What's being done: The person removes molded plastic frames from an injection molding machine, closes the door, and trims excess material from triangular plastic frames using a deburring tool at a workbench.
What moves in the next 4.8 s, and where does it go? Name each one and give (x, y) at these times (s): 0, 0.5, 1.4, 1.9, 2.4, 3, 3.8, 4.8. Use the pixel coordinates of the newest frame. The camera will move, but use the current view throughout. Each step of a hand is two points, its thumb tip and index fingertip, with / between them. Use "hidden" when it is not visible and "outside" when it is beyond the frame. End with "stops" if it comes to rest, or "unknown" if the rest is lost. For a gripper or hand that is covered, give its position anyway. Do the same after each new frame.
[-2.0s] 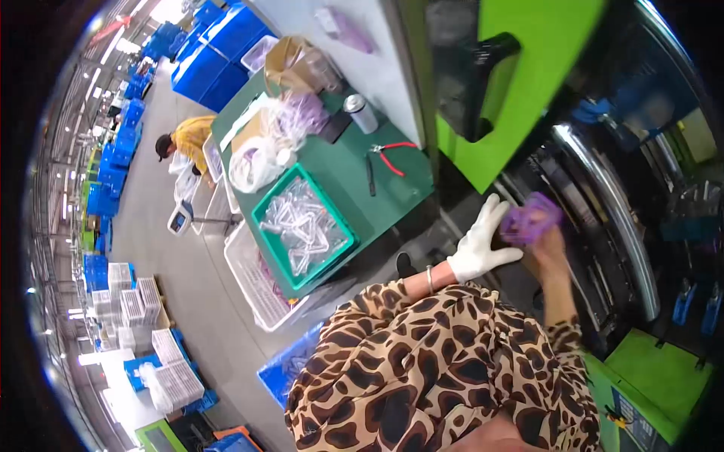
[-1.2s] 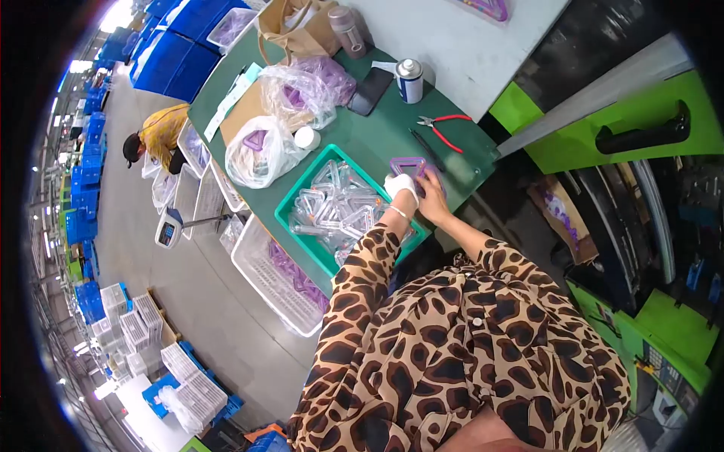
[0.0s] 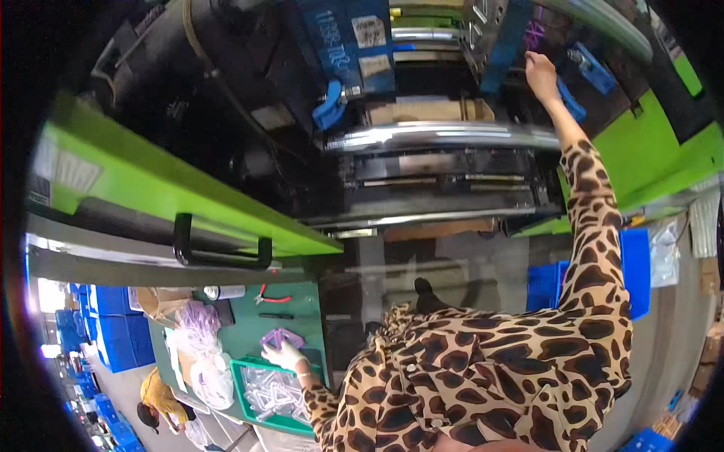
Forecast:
purple plastic runner: (534, 32) hidden hidden (510, 204) hidden hidden hidden hidden
clear triangular plastic insert: hidden hidden hidden (330, 263) (418, 175) outside (370, 3) (374, 5)
clear triangular plastic insert: hidden hidden hidden (330, 276) (408, 191) (363, 208) (353, 207) (339, 220)
left hand: (280, 340)/(264, 343) (286, 383)/(274, 394) (273, 399)/(281, 400) (338, 286)/(338, 279) (411, 200)/(413, 191) (367, 209)/(362, 197) (360, 209)/(354, 197) (341, 220)/(339, 211)
right hand: (528, 57)/(528, 52) (535, 39)/(534, 36) (549, 49)/(546, 39) (526, 198)/(526, 196) (530, 215)/(529, 207) (407, 3)/(408, 5) (370, 2)/outside outside

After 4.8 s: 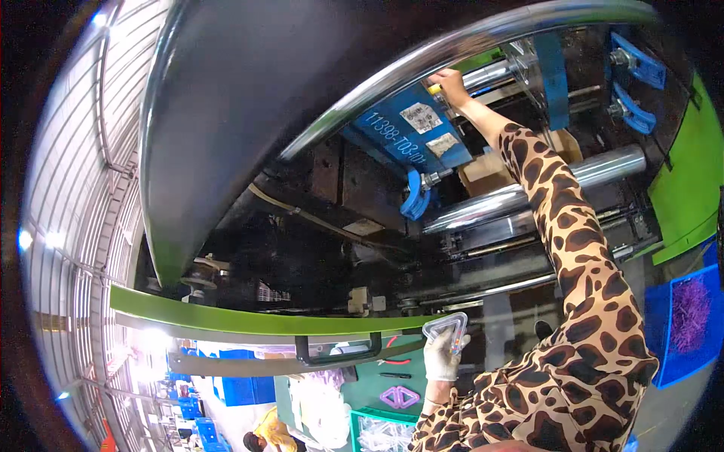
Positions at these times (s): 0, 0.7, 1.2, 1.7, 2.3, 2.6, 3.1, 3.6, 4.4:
clear triangular plastic insert: (447, 331) (461, 270) (458, 96) hidden hidden hidden hidden hidden hidden
green sliding machine door: (271, 325) (271, 325) (271, 325) (271, 325) (271, 325) (271, 325) (271, 325) (318, 320) (497, 258)
left hand: (449, 332)/(447, 322) (461, 264)/(465, 251) (464, 305)/(466, 292) (440, 340)/(443, 331) (433, 343)/(436, 334) (412, 371)/(414, 358) (425, 392)/(423, 378) (417, 423)/(415, 413) (401, 393)/(391, 391)
right hand: (426, 74)/(422, 69) (478, 294)/(454, 254) (449, 93)/(453, 85) (438, 89)/(437, 91) (439, 89)/(435, 98) (463, 101)/(459, 97) (354, 368)/(348, 362) (414, 369)/(415, 357) (678, 248)/(686, 248)

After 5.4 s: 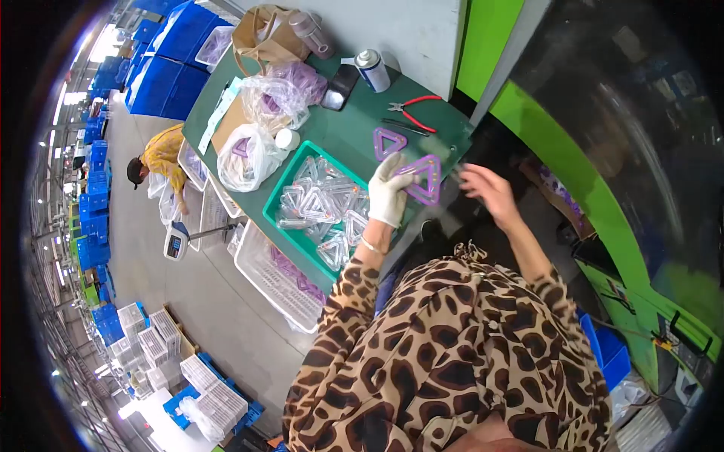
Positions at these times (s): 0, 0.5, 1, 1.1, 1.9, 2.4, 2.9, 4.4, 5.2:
purple triangular plastic frame: (422, 180) (407, 174) (393, 188) (380, 186) (342, 184) (342, 186) (348, 185) (345, 191) (345, 191)
black deburring tool: (405, 127) (405, 127) (405, 127) (394, 124) (392, 175) (383, 182) (389, 188) (388, 189) (383, 186)
left hand: (409, 178)/(397, 154) (392, 181)/(387, 169) (372, 189)/(373, 180) (357, 191)/(357, 181) (314, 200)/(318, 188) (316, 201)/(317, 191) (322, 199)/(321, 188) (323, 208)/(322, 197) (325, 211)/(325, 200)
right hand: (478, 179)/(470, 172) (402, 164)/(401, 158) (393, 142)/(390, 137) (391, 123)/(388, 119) (366, 176)/(363, 181) (359, 185)/(356, 186) (369, 196)/(368, 196) (368, 193)/(363, 193) (356, 202)/(360, 203)

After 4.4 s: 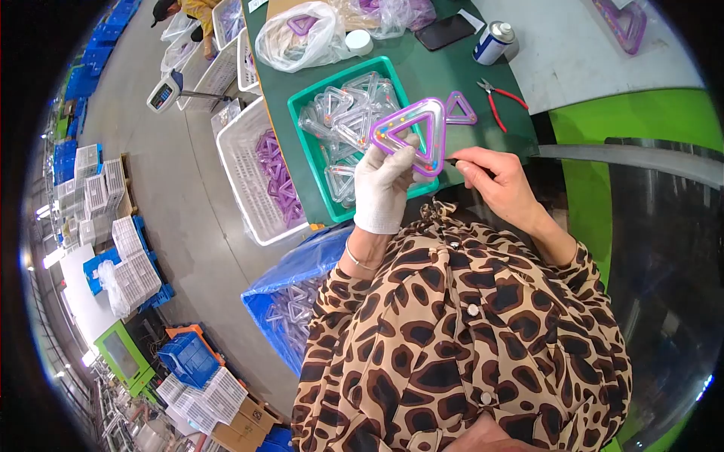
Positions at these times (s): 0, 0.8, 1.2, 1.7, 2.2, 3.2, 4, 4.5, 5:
purple triangular plastic frame: (414, 136) (415, 138) (422, 147) (408, 143) (412, 141) (416, 142) (431, 134) (416, 147) (407, 150)
black deburring tool: (456, 163) (456, 159) (471, 133) (456, 128) (458, 128) (462, 129) (477, 120) (463, 129) (449, 142)
left hand: (406, 148)/(406, 133) (406, 153)/(407, 138) (411, 159)/(412, 143) (396, 154)/(399, 136) (401, 153)/(401, 134) (403, 152)/(405, 138) (418, 146)/(417, 128) (408, 133)/(404, 118) (402, 133)/(400, 114)
right hand: (463, 165)/(454, 160) (448, 166)/(449, 169) (461, 126)/(454, 128) (466, 133)/(452, 126) (464, 132)/(452, 123) (456, 127)/(447, 128) (465, 108)/(459, 112) (449, 131)/(451, 136) (459, 142)/(448, 141)

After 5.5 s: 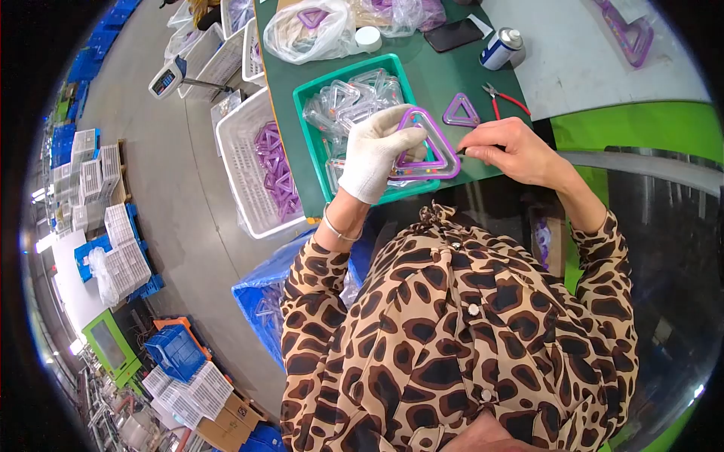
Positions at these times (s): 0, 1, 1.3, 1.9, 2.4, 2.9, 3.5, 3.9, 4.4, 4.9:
purple triangular plastic frame: (423, 149) (414, 154) (348, 164) hidden hidden hidden hidden hidden hidden hidden
purple triangular plastic frame: (460, 112) (460, 112) (460, 109) (476, 110) (451, 166) (438, 169) (436, 176) (433, 171) (424, 146) (436, 160)
black deburring tool: (464, 151) (461, 154) (470, 120) (495, 113) (468, 137) (468, 146) (457, 158) (458, 163) (458, 170) (470, 165)
left hand: (420, 131)/(418, 113) (410, 136)/(407, 119) (337, 160)/(325, 143) (387, 151)/(376, 130) (449, 151)/(451, 125) (433, 154)/(443, 124) (429, 155)/(446, 125) (430, 154)/(442, 122) (423, 144)/(409, 105) (426, 147)/(434, 122)
right hand: (473, 151)/(465, 145) (449, 157)/(447, 159) (465, 129)/(464, 120) (477, 115)/(486, 111) (460, 144)/(453, 127) (463, 139)/(452, 134) (463, 160)/(456, 165) (444, 161)/(434, 137) (441, 175)/(438, 148) (448, 160)/(451, 144)

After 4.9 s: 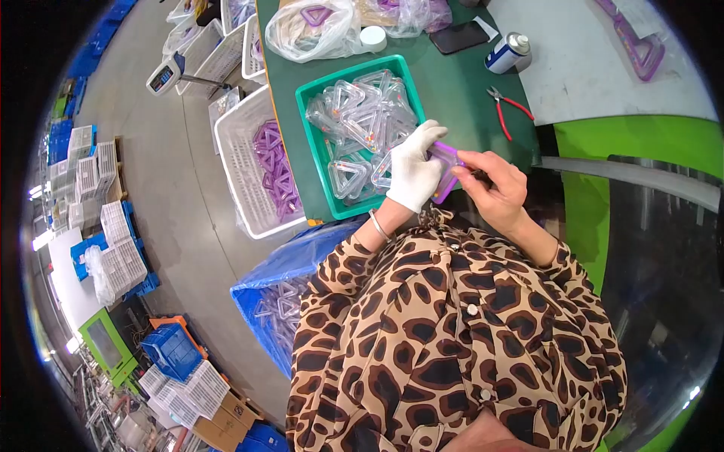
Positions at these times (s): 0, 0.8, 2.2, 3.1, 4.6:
purple triangular plastic frame: (446, 169) (445, 154) hidden hidden hidden
green sliding machine door: (650, 266) (650, 266) (650, 266) (650, 266) (679, 239)
black deburring tool: (481, 176) (465, 147) (553, 185) hidden (577, 201)
left hand: (434, 154)/(443, 130) (439, 149)/(434, 123) (341, 138)/(331, 124) (592, 224)/(595, 211) (574, 236)/(577, 221)
right hand: (459, 170)/(463, 155) (459, 152)/(452, 134) (535, 185)/(538, 177) (612, 401)/(612, 399) (617, 412)/(617, 406)

